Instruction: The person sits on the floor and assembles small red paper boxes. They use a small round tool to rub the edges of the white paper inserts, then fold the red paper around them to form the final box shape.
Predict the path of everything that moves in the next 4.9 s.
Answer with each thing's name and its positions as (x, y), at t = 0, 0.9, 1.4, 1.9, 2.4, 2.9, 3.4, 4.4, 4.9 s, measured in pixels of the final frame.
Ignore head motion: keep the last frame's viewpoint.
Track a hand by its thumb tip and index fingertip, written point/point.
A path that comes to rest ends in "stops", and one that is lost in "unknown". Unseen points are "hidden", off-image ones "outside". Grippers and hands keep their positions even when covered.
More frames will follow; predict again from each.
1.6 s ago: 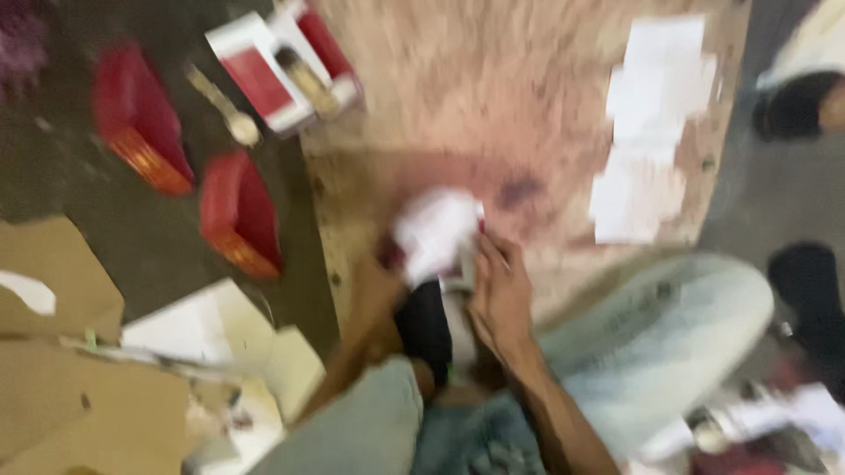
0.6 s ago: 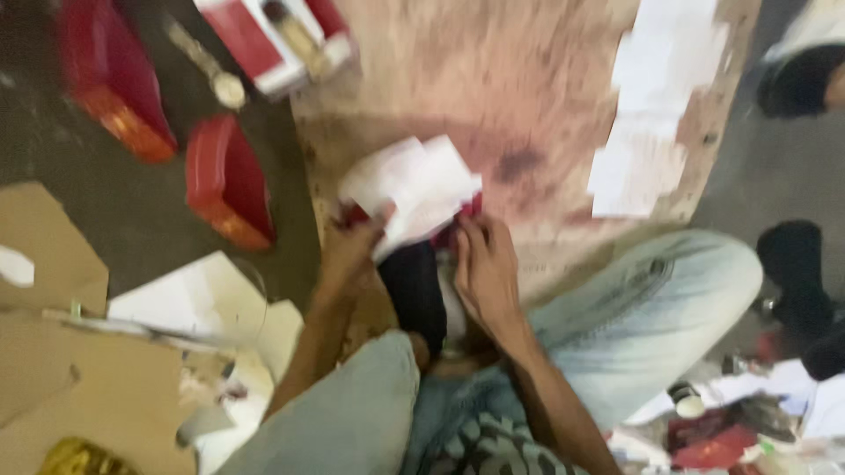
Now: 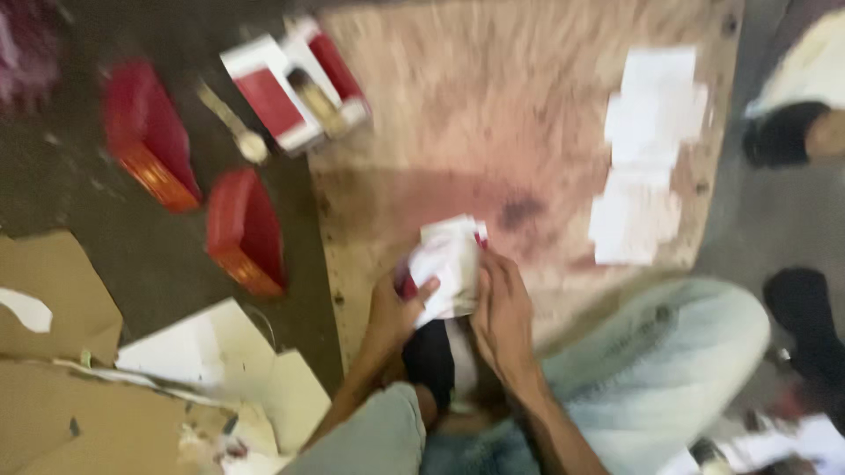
stack of red and white paper box blanks: (444, 268) (436, 263) (442, 268) (441, 271) (443, 265) (410, 251) (412, 252) (435, 269) (436, 270)
left hand: (422, 269)/(406, 242) (411, 261)/(401, 242) (421, 270)/(415, 251) (426, 277)/(411, 252) (412, 273)/(397, 248) (378, 258)/(362, 232) (379, 256)/(360, 227) (415, 269)/(402, 247) (419, 267)/(402, 243)
right hand: (478, 284)/(476, 259) (472, 283)/(472, 262) (471, 282)/(472, 262) (475, 289)/(478, 265) (467, 289)/(478, 262) (456, 323)/(458, 289) (475, 282)/(481, 273) (468, 281)/(467, 265) (471, 281)/(472, 262)

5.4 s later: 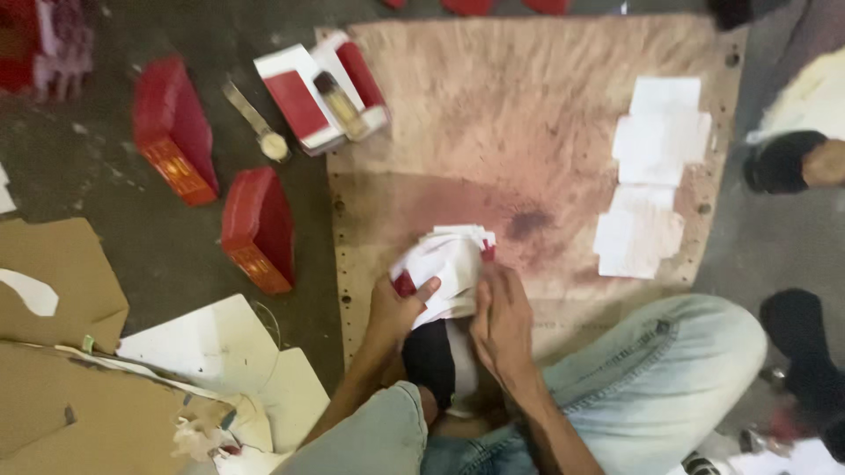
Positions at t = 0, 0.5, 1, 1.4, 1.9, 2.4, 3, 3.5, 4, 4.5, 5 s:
left hand: (429, 275)/(416, 251) (426, 273)/(414, 247) (423, 270)/(411, 244) (424, 271)/(413, 250) (423, 277)/(408, 250) (421, 273)/(404, 248) (422, 270)/(402, 250) (419, 270)/(399, 250) (399, 266)/(378, 243) (398, 270)/(379, 245) (418, 266)/(402, 244)
right hand: (477, 291)/(478, 262) (474, 294)/(475, 270) (470, 287)/(472, 265) (470, 284)/(472, 262) (473, 289)/(474, 266) (475, 291)/(478, 261) (479, 301)/(485, 270) (475, 306)/(482, 277) (495, 405)/(509, 353) (471, 310)/(489, 284) (486, 301)/(495, 270)

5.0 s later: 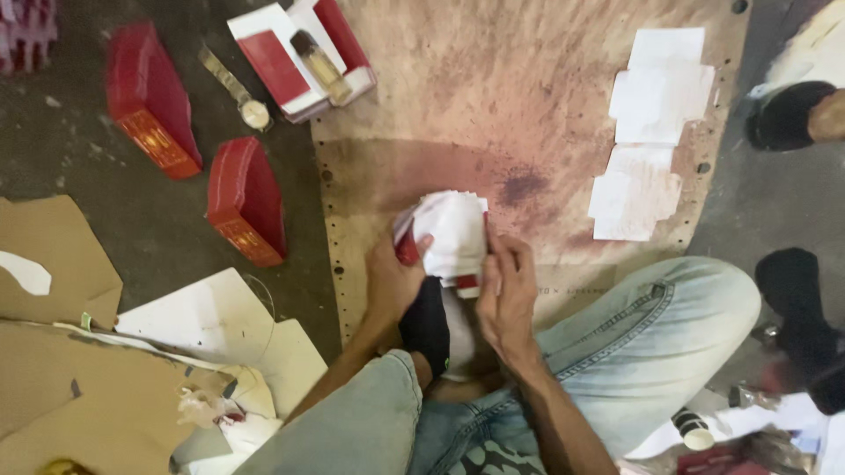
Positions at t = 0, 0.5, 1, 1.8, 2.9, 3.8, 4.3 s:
stack of red and white paper box blanks: (445, 237) (433, 238) (417, 214) (438, 233) (423, 220) (412, 213) (412, 215)
right hand: (473, 263)/(480, 232) (464, 263)/(465, 237) (466, 262)/(470, 240) (471, 256)/(470, 237) (454, 262)/(465, 238) stops

